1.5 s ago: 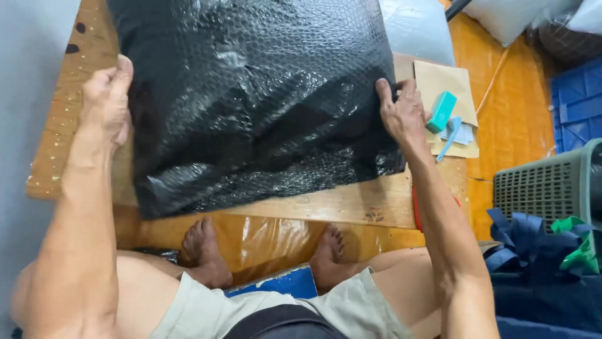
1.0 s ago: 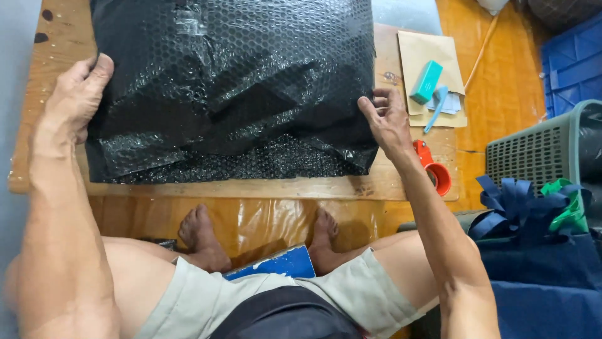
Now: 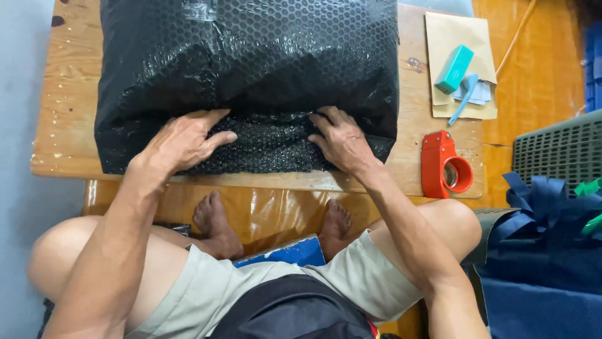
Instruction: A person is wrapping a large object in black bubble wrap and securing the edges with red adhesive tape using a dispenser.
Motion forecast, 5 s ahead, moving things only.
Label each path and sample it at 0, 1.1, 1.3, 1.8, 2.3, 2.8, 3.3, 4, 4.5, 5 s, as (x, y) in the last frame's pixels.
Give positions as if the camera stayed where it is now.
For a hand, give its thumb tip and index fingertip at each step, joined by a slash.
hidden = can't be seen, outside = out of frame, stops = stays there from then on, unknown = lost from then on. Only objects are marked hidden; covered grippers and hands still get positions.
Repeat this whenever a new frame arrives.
black bubble-wrapped package: (249, 80) (258, 84) (260, 85) (260, 76) (263, 66) (267, 69) (262, 76) (261, 82) (284, 111) (284, 111)
red tape dispenser: (444, 167) (444, 167) (444, 167) (444, 167) (444, 167) (444, 167) (444, 167) (468, 151) (419, 217) (359, 228)
left hand: (235, 133)/(228, 114) (226, 148)/(208, 125) (224, 147)/(206, 128) (182, 143)/(174, 119) (199, 141)/(176, 117) (198, 161)/(171, 122) (204, 156)/(167, 140) (265, 160)/(250, 137) (320, 159)/(331, 174) (332, 176)/(325, 174)
right hand: (308, 136)/(311, 117) (325, 138)/(352, 120) (323, 141)/(352, 121) (325, 138)/(351, 119) (325, 142)/(348, 119) (351, 136)/(366, 126) (369, 127)/(400, 114) (417, 159)/(450, 157) (395, 218)/(385, 220) (335, 238)/(332, 239)

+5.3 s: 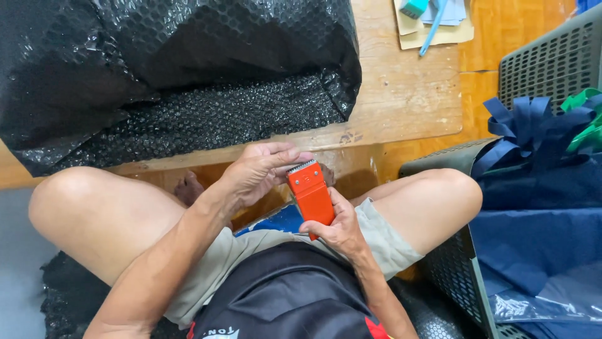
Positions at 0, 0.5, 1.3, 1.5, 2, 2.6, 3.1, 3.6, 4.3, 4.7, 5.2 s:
red tape dispenser: (311, 196) (304, 191) (302, 195) (303, 200) (303, 199) (304, 198) (301, 197) (301, 196) (313, 199) (327, 208) (424, 122)
left hand: (299, 153)/(293, 145) (292, 154)/(280, 130) (287, 153)/(278, 128) (287, 151)/(279, 129) (284, 149)/(276, 126) (294, 165)/(279, 128) (287, 155)/(274, 126) (289, 158)/(282, 125) (327, 214)/(322, 159) (338, 207)/(343, 173) (311, 169)/(312, 121)
right hand: (297, 228)/(309, 202) (292, 221)/(304, 203) (292, 225)/(306, 209) (293, 227)/(306, 211) (292, 225)/(303, 212) (295, 224)/(308, 211) (293, 226)/(306, 214) (289, 220)/(302, 209) (292, 209)/(304, 200) (301, 216)/(310, 203) (393, 131)/(423, 134)

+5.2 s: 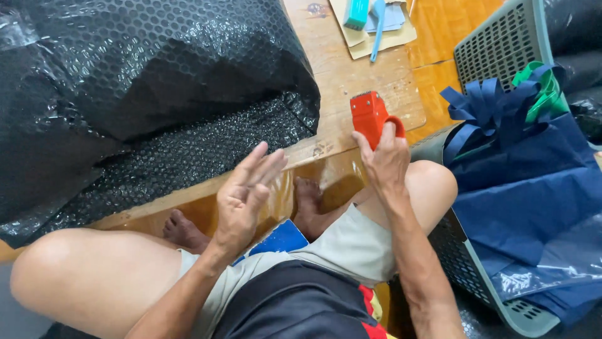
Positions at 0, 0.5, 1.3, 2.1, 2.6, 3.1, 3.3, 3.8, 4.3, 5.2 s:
red tape dispenser: (374, 121) (370, 91) (370, 97) stops
piece of clear tape: hidden hidden (267, 167) (276, 176) (279, 175) (279, 189) (281, 190) (308, 171) hidden hidden
left hand: (266, 189)/(262, 143) (224, 166)/(243, 132) (256, 199)/(228, 141) (277, 238)/(255, 151) (227, 181)/(234, 132) (216, 163)/(246, 133) (218, 163)/(247, 134) (193, 152)/(240, 130) (221, 150)/(254, 137) (233, 147)/(258, 137)
right hand: (351, 134)/(380, 131) (346, 104)/(377, 84) (277, 164)/(273, 152) (288, 175)/(280, 175) (284, 180)/(278, 178) (282, 194)/(283, 195) (285, 195)/(284, 196) (316, 177)/(314, 180) (365, 147)/(369, 155) (362, 138)/(367, 146)

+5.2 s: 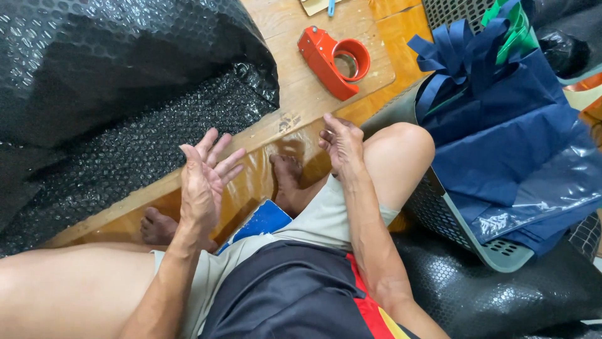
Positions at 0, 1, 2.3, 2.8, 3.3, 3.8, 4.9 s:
black bubble-wrapped package: (122, 94) (122, 94) (35, 101) (35, 102) (53, 98) (42, 105) (39, 107)
left hand: (180, 146)/(213, 129) (71, 164)/(40, 159) outside outside outside (30, 166)/(35, 153) (59, 159)/(16, 154)
right hand: (327, 112)/(335, 120) (236, 98)/(233, 91) outside (13, 219)/outside (52, 174)/(36, 152) (85, 161)/(91, 152) (156, 112)/(142, 87)

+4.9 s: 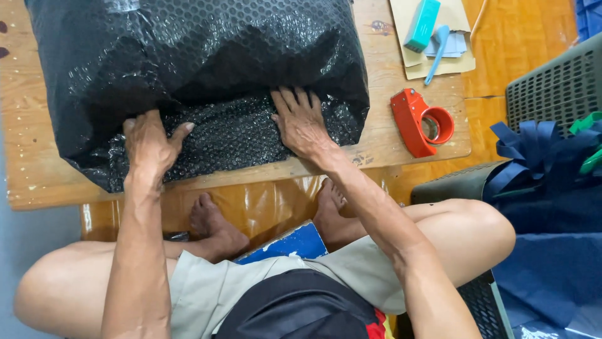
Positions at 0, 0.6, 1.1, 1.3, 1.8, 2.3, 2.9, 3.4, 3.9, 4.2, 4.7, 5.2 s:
black bubble-wrapped package: (202, 85) (203, 87) (198, 86) (198, 88) (203, 87) (207, 92) (200, 86) (197, 92) (200, 89) (200, 88) (207, 91) (215, 82)
left hand: (187, 127)/(158, 112) (187, 128)/(160, 120) (167, 111)/(168, 134) (163, 112)/(169, 131) (174, 141)/(169, 149) (153, 126)/(155, 116) (160, 123)/(155, 130) (164, 117)/(160, 125) (184, 143)/(175, 149) (199, 143)/(176, 146) (149, 122)/(151, 118) (144, 154)/(121, 147)
right hand: (276, 115)/(274, 92) (288, 113)/(296, 107) (301, 111)/(306, 93) (300, 111)/(305, 93) (300, 113)/(304, 96) (302, 113)/(304, 95) (304, 112)/(306, 94) (282, 161)/(283, 143) (289, 149)/(290, 150) (288, 149)/(292, 152) (231, 146)/(227, 138) (129, 123)/(115, 116)

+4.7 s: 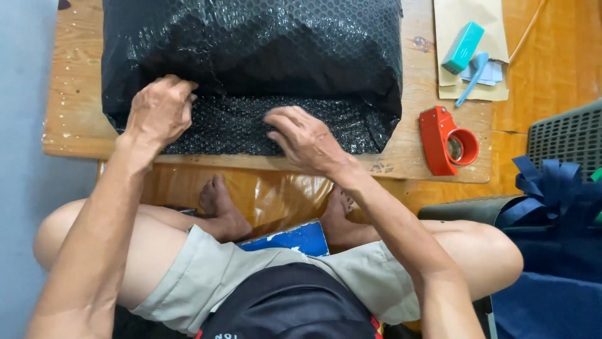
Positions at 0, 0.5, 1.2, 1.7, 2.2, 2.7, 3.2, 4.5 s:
black bubble-wrapped package: (252, 73) (260, 66) (263, 62) (256, 62) (251, 63) (241, 65) (246, 68) (267, 43)
left hand: (190, 95)/(192, 92) (180, 125)/(162, 114) (144, 115)/(115, 106) (133, 98)/(114, 96) (234, 88)/(224, 94) (229, 88)/(230, 88) (246, 98)/(247, 89) (202, 79)/(199, 82)
right hand: (270, 131)/(267, 122) (174, 92)/(161, 83) (184, 103)/(170, 86) (191, 107)/(176, 85) (213, 130)/(202, 120) (325, 143)/(321, 141) (321, 139)/(329, 138) (351, 62)/(352, 64)

